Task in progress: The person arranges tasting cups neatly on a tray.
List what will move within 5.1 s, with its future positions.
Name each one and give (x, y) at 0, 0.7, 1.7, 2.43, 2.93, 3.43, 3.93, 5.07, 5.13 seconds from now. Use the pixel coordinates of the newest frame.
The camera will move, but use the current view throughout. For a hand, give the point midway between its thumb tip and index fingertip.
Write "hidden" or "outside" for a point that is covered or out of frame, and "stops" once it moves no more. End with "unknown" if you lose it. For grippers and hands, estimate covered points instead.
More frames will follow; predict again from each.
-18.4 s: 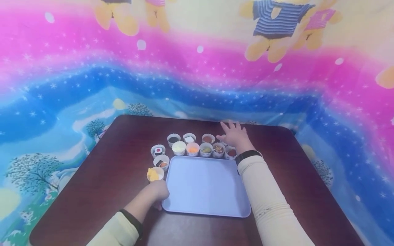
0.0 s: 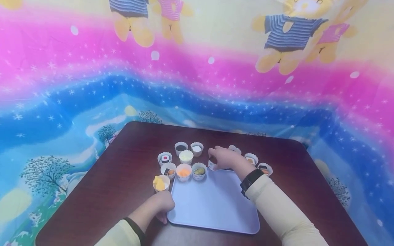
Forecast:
paper cup with reddish-brown sauce: (213, 162) (213, 168) (211, 173) stops
right hand: (212, 163) (212, 170) (208, 174) (208, 173) (208, 173) (215, 159) (226, 146) (230, 145) (230, 146)

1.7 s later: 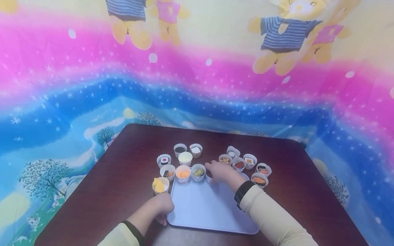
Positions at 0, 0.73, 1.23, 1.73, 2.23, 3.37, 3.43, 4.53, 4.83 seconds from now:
right hand: (207, 175) (207, 174) (208, 174) (214, 160) (224, 147) (229, 146) (229, 146) (231, 149) (231, 150)

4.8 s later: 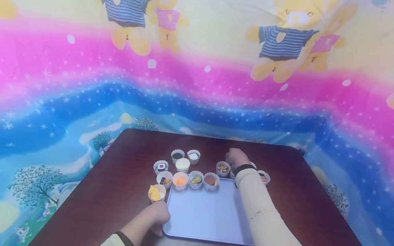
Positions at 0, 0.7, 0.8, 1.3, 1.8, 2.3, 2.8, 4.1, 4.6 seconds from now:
paper cup with small white item: (229, 159) (231, 151) (231, 151) (228, 154) (228, 164) (228, 173) (226, 178) (225, 183) (225, 183)
right hand: (230, 156) (231, 147) (229, 146) (227, 151) (226, 161) (226, 172) (223, 177) (222, 182) (222, 176)

